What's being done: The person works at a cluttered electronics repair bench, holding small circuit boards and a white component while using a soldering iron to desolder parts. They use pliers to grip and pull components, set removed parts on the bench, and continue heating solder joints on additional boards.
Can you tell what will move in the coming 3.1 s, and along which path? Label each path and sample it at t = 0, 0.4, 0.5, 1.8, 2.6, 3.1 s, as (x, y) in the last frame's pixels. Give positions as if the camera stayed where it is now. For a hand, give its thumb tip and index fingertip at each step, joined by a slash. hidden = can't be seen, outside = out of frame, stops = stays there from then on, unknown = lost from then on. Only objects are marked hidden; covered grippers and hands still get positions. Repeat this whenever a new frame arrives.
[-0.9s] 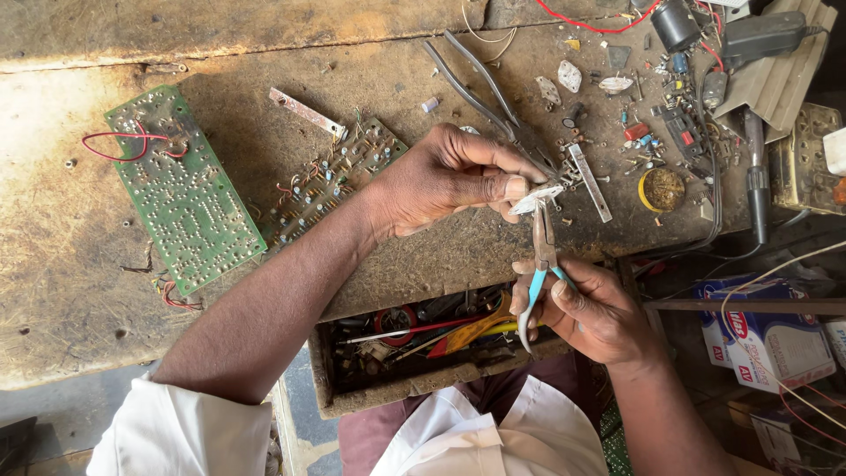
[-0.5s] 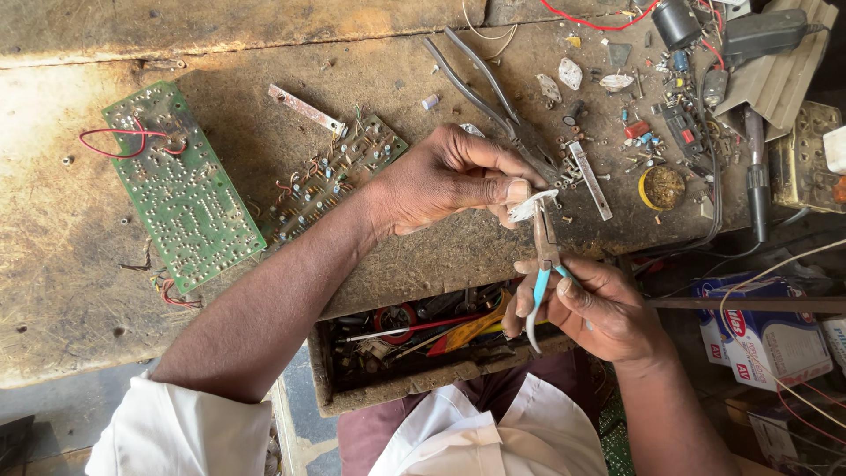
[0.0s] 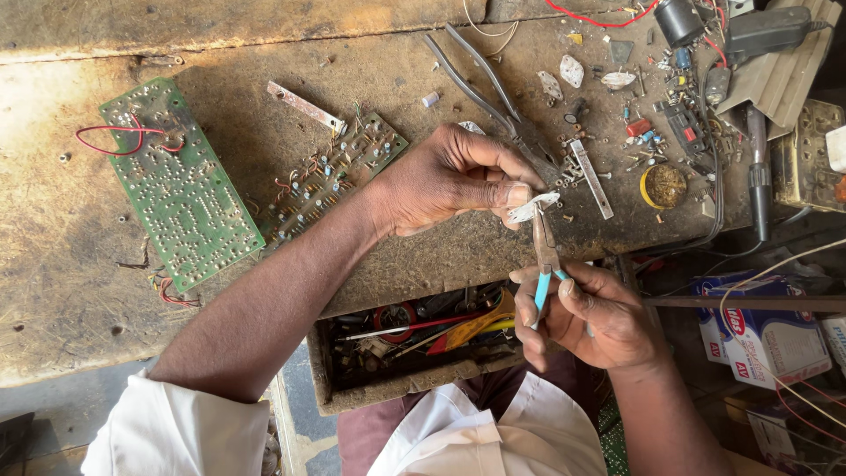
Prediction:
blue-handled needle-nose pliers: (549, 260) (555, 261) (555, 261) (554, 257) (558, 238) (563, 301)
white diamond-shaped transistor: (533, 206) (534, 204) (534, 204) (529, 202) (533, 176) (528, 149)
left hand: (519, 196)/(535, 192) (521, 199)/(534, 194) (521, 198)/(535, 193) (522, 174)/(523, 204) (524, 193)/(548, 171) (514, 160)/(536, 140)
right hand: (572, 288)/(520, 274) (580, 286)/(530, 273) (579, 287)/(530, 272) (575, 279)/(530, 261) (582, 259)/(535, 245) (571, 326)/(541, 298)

